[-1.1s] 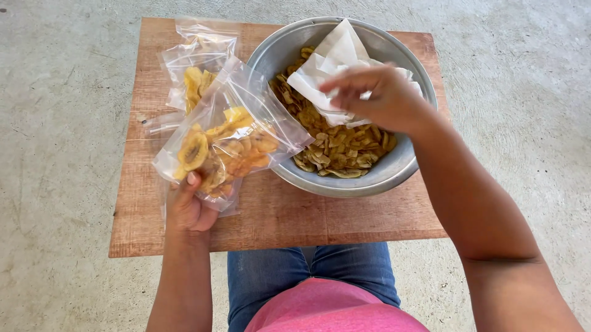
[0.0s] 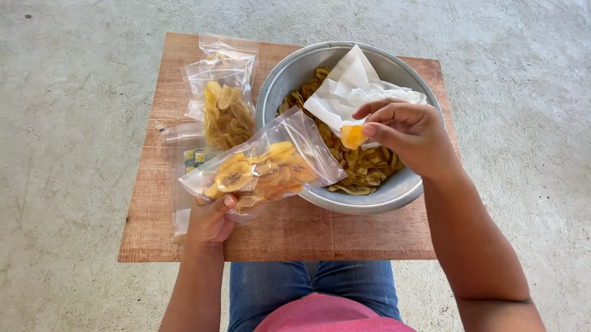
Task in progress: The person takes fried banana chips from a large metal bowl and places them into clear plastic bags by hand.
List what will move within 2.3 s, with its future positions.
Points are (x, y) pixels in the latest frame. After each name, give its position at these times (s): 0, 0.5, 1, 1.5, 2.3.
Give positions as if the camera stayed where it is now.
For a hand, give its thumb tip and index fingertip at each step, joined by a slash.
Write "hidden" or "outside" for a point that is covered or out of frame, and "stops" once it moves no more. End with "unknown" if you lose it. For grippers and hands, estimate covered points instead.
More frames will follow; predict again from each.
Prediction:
clear zip bag of banana chips: (263, 169) (264, 171) (264, 176) (262, 173) (227, 154)
yellow banana chip: (352, 136) (341, 141) (291, 160) hidden hidden
white paper towel: (358, 90) (358, 90) (358, 90) (358, 90) (346, 100)
left hand: (232, 196)/(231, 164) (236, 197)/(233, 166) (239, 199)/(239, 170) (234, 196)/(237, 166) (203, 192)/(218, 165)
right hand: (368, 128)/(363, 129) (357, 133)/(354, 135) (316, 158)/(311, 149) (286, 147)/(275, 144) (359, 139)/(353, 126)

